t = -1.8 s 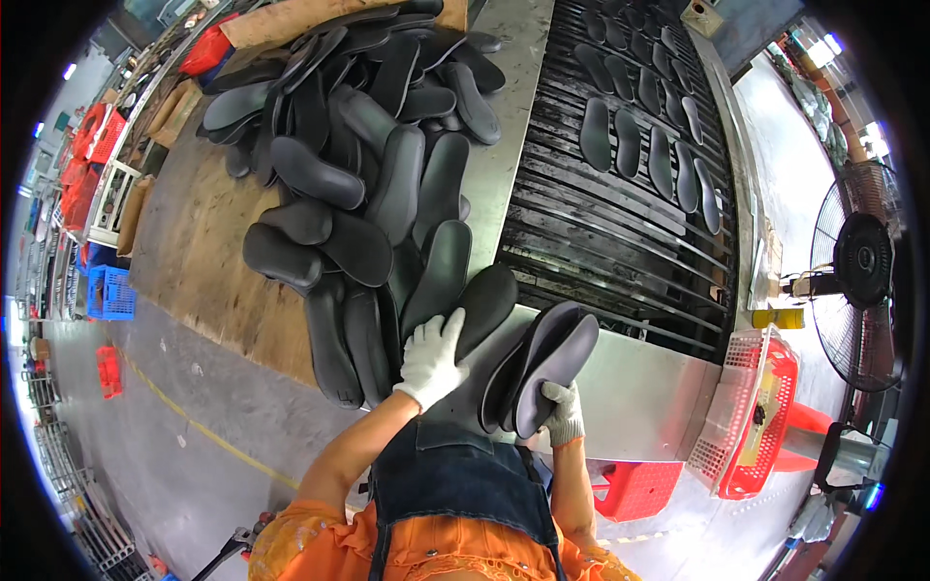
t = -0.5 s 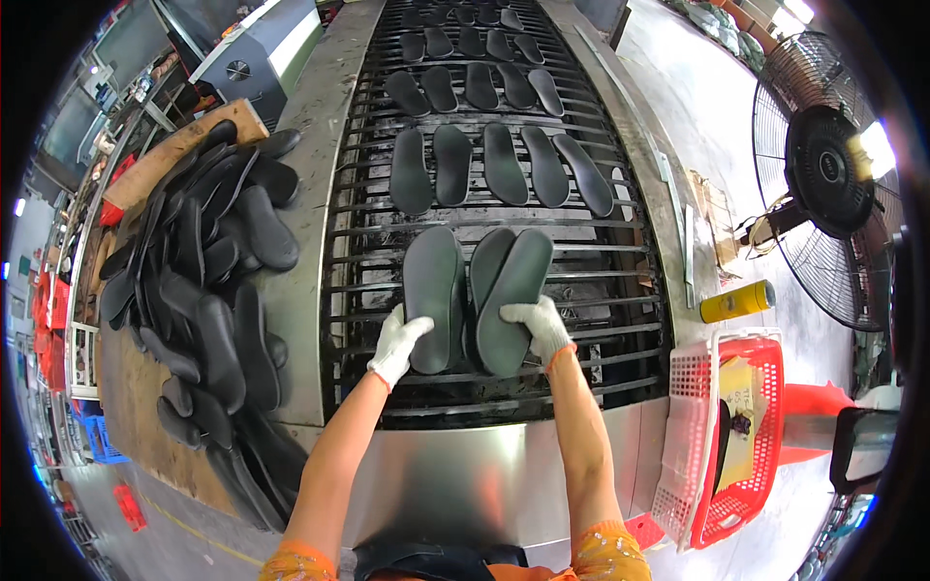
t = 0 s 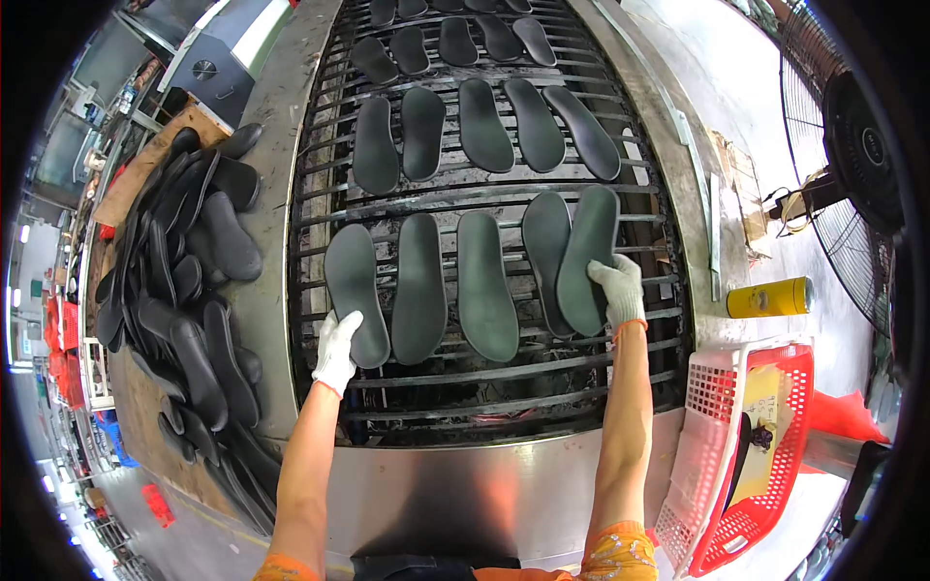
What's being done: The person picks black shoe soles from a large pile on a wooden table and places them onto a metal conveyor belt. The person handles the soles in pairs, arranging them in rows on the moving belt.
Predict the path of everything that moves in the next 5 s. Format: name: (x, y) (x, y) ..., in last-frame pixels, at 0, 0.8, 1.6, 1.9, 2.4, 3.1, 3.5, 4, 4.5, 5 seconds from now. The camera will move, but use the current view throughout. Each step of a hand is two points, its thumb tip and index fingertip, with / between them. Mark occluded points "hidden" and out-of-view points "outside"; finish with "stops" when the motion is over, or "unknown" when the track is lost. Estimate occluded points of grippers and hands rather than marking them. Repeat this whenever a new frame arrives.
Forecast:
black shoe sole: (356, 295) (328, 270) stops
black shoe sole: (546, 259) (512, 224) stops
black shoe sole: (589, 259) (576, 242) stops
black shoe sole: hidden (236, 496) (236, 496) (236, 496) (236, 496) (229, 481) (215, 485) (230, 468) (371, 437) (386, 366)
black shoe sole: hidden hidden (230, 493) (233, 504) (251, 505) (292, 502) (308, 500) (231, 472) (348, 378) (424, 349)
black shoe sole: hidden hidden (279, 465) (279, 465) (263, 482) (301, 484) (323, 485) (337, 477) (430, 408) (498, 342)
black shoe sole: hidden hidden hidden hidden hidden (290, 498) (317, 497) (330, 481) (438, 404) (537, 314)
black shoe sole: (236, 468) (236, 468) (240, 484) (248, 498) (233, 516) (280, 516) (317, 517) (336, 508) (451, 440) (564, 342)
left hand: (358, 315)/(360, 301) (359, 371)/(350, 354) (272, 501)/(246, 484) (264, 508)/(255, 495) (274, 500)/(269, 490) (258, 500)/(231, 488) (226, 488)/(220, 470) (242, 469)/(242, 452) (374, 437)/(380, 419) (386, 367)/(392, 353)
right hand: (591, 265)/(589, 259) (561, 326)/(574, 298) (289, 466)/(285, 431) (301, 478)/(301, 467) (275, 495)/(276, 479) (326, 499)/(325, 482) (360, 502)/(359, 482) (374, 499)/(376, 469) (466, 425)/(472, 392) (565, 342)/(568, 321)

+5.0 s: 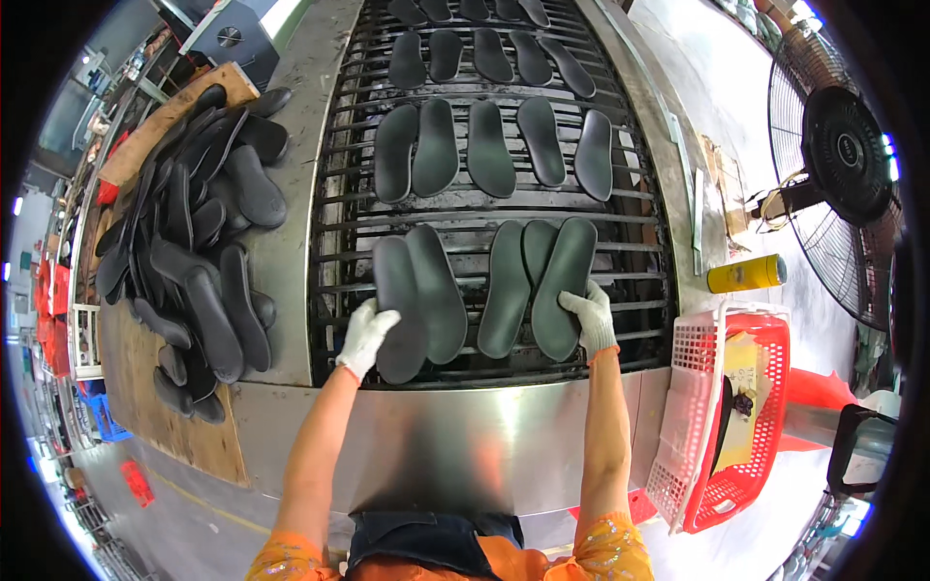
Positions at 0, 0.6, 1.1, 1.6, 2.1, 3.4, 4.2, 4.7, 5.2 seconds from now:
black shoe sole: (398, 309) (386, 292) (389, 281) (389, 174) stops
black shoe sole: (437, 292) (433, 168) stops
black shoe sole: (504, 289) (489, 181) stops
black shoe sole: (539, 266) (540, 159) stops
black shoe sole: (564, 288) (576, 283) (614, 270) (588, 166) stops
black shoe sole: hidden hidden hidden hidden hidden hidden (174, 423) (238, 417) (271, 405)
black shoe sole: hidden hidden hidden hidden hidden hidden (222, 422) (239, 416) (278, 403)
black shoe sole: hidden hidden hidden (242, 304) (242, 304) (152, 334) (220, 417) (242, 414) (277, 404)
black shoe sole: hidden hidden hidden (209, 321) (216, 324) (150, 360) (214, 418) (232, 418) (271, 407)
left hand: (395, 315)/(401, 304) (379, 299)/(381, 287) (384, 293)/(376, 271) (324, 339)/(304, 317) (246, 361)/(215, 353) (205, 397)/(176, 397) (205, 456)/(193, 428) (254, 444)/(274, 427) (212, 367)/(198, 361)
right hand: (561, 298)/(563, 280) (588, 295)/(594, 295) (640, 275)/(642, 257) (522, 304)/(524, 284) (278, 342)/(287, 307) (187, 350)/(186, 330) (269, 438)/(260, 400) (281, 430)/(274, 405) (322, 423)/(310, 393)

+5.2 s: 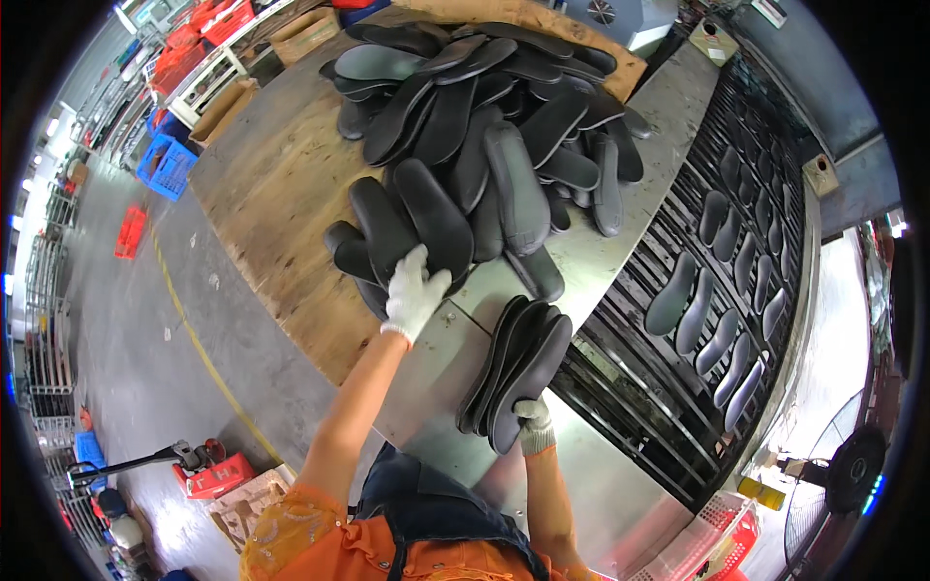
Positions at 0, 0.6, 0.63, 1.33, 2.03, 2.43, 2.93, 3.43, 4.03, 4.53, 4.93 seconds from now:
black shoe sole: (433, 218) (456, 242) (467, 253) (634, 386) (643, 376) (652, 374) (664, 337) stops
black shoe sole: (488, 363) (594, 400) (601, 403) (661, 399) (678, 376) stops
black shoe sole: (504, 370) (603, 408) (611, 411) (667, 406) (699, 401) stops
black shoe sole: (517, 376) (619, 417) (626, 421) (682, 411) (714, 444) (725, 436) (724, 407) stops
black shoe sole: (530, 382) (629, 429) (637, 430) (692, 417) (713, 444) (732, 437) (733, 442) (734, 425) stops
black shoe sole: hidden hidden hidden hidden hidden hidden hidden hidden (481, 169) (472, 223) (467, 321)
black shoe sole: hidden hidden hidden hidden hidden hidden hidden hidden hidden (475, 285) (473, 313)
black shoe sole: hidden hidden hidden hidden hidden hidden hidden (535, 260) (532, 267) (503, 342) (492, 422)
black shoe sole: (517, 187) (517, 187) (517, 187) (517, 187) (517, 187) (517, 187) (517, 187) (517, 187) (516, 189) (513, 262) (490, 359)
left hand: (445, 275)/(422, 250) (459, 253)/(451, 234) (466, 265)/(460, 245) (603, 386)/(603, 379) (606, 372)/(604, 363) (610, 369)/(612, 354) (602, 373)/(603, 352) (483, 317)/(474, 294) (485, 208)/(456, 168) (468, 274)/(456, 236) (458, 370)/(445, 336)
right hand: (514, 410)/(510, 374) (586, 444)/(590, 420) (593, 444)/(597, 421) (649, 419)/(654, 414) (683, 450)/(689, 449) (680, 444)/(713, 441) (696, 451)/(713, 448) (609, 377)/(627, 355) (510, 237)/(548, 204) (502, 306)/(516, 284) (483, 389)/(514, 368)

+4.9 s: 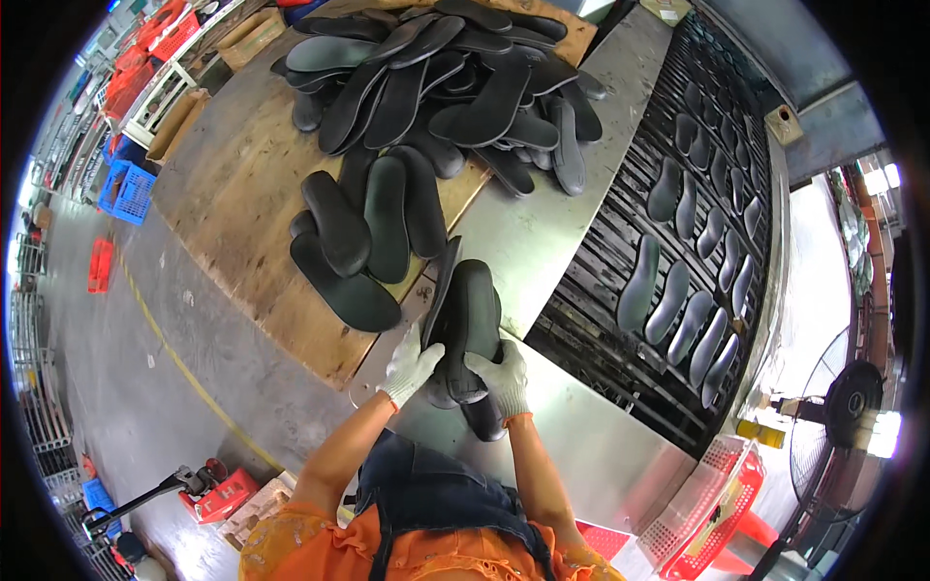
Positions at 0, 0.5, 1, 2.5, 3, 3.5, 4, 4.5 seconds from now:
black shoe sole: (344, 283) (344, 283) (344, 283) (344, 283) (347, 284) (368, 340) (440, 354) (618, 307)
black shoe sole: (440, 295) (424, 340) (416, 346) (421, 354) (408, 359) (433, 368) (496, 393) (634, 355)
black shoe sole: (445, 286) (447, 321) (449, 356) (432, 354) (421, 355) (445, 369) (504, 394) (646, 359)
black shoe sole: (481, 392) (468, 366) (487, 366) (444, 348) (437, 350) (454, 370) (512, 397) (656, 363)
black shoe sole: (469, 328) (461, 339) hidden (439, 352) (427, 355) (463, 374) (519, 405) (661, 367)
left hand: (438, 345)/(421, 313) (413, 368)/(407, 348) (418, 380)/(401, 347) (407, 355)/(407, 340) (368, 314)/(370, 308) (387, 359)/(397, 362) (434, 372)/(449, 363) (591, 340)/(595, 335)
right hand: (466, 360)/(494, 336) (440, 379)/(474, 355) (478, 407)/(507, 363) (434, 367)/(436, 352) (428, 361)/(436, 350) (451, 377)/(447, 361) (505, 402)/(501, 381) (653, 364)/(651, 347)

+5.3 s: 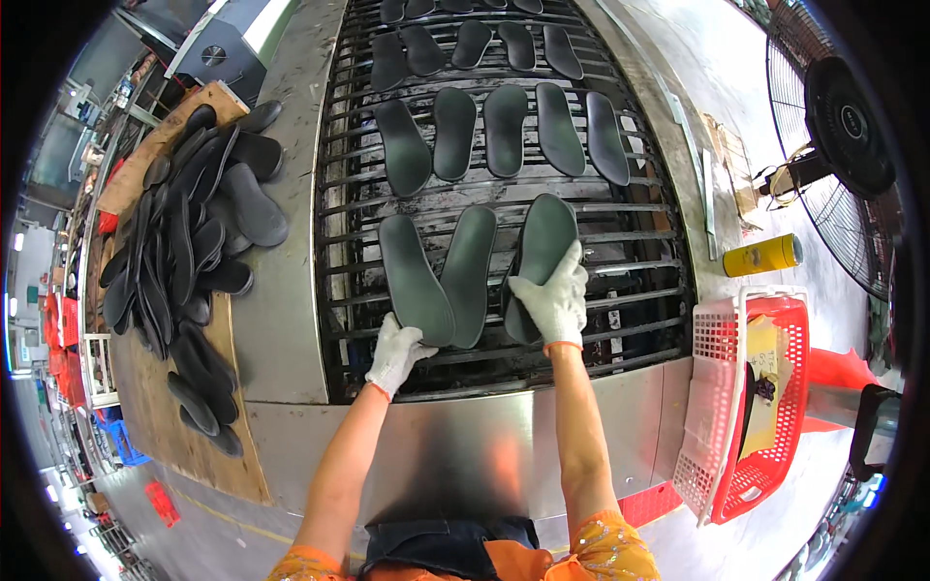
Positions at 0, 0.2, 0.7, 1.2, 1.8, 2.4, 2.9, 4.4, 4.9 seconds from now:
black shoe sole: (416, 280) (430, 282) (410, 277) (405, 267) (401, 155) stops
black shoe sole: (532, 280) (529, 268) (380, 218) stops
black shoe sole: (542, 266) (553, 250) (591, 249) (499, 175) stops
black shoe sole: (548, 257) (539, 247) (595, 241) (602, 219) (519, 210) stops
black shoe sole: hidden hidden hidden hidden hidden hidden (216, 375) (289, 428) (296, 430)
left hand: (419, 331)/(415, 313) (429, 336)/(425, 319) (405, 329)/(401, 315) (404, 318)/(403, 304) (335, 363)/(333, 352) (186, 346)/(176, 339) (180, 314)/(159, 311) (250, 415)/(236, 398) (262, 424)/(250, 409)
right hand: (518, 281)/(583, 244) (511, 281)/(563, 231) (567, 270)/(613, 229) (587, 247)/(620, 212) (495, 276)/(501, 247) (269, 219)/(280, 188) (242, 224)/(249, 185) (274, 431)/(269, 393) (299, 443)/(275, 394)

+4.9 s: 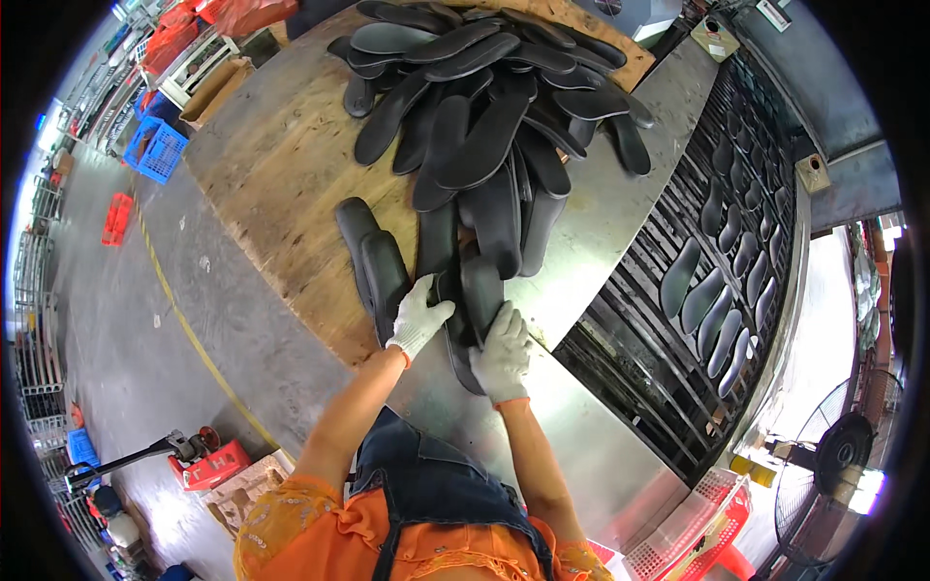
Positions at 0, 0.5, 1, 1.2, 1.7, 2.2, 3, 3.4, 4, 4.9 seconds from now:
black shoe sole: (496, 218) (496, 218) (496, 218) (496, 218) (500, 219) (527, 219) (678, 339) (698, 326) stops
black shoe sole: (459, 334) (460, 340) (464, 354) (463, 370) (545, 369) (621, 383) (704, 372) (716, 356) stops
black shoe sole: (481, 302) (497, 328) (455, 344) (465, 359) (569, 367) (634, 383) (715, 374) (715, 388) (722, 363) (722, 363)
black shoe sole: (491, 317) (530, 332) (483, 361) (483, 369) (549, 389) (608, 399) (687, 389) (695, 402) (700, 388) (733, 377)
black shoe sole: hidden hidden hidden hidden hidden hidden hidden hidden (526, 196) (562, 326)
left hand: (448, 305)/(434, 277) (441, 317)/(434, 294) (421, 317)/(436, 308) (432, 328)/(432, 314) (499, 229)/(480, 215) (499, 213)/(500, 209) (626, 334)/(620, 322) (614, 332)/(611, 319) (545, 269)/(533, 244) (578, 386)/(567, 359)
right hand: (473, 353)/(510, 304) (525, 362)/(526, 330) (464, 380)/(482, 338) (459, 387)/(476, 347) (543, 388)/(559, 356) (594, 396)/(608, 374) (683, 380)/(681, 377) (693, 401)/(692, 403) (704, 394)/(703, 389) (588, 389)/(588, 373)

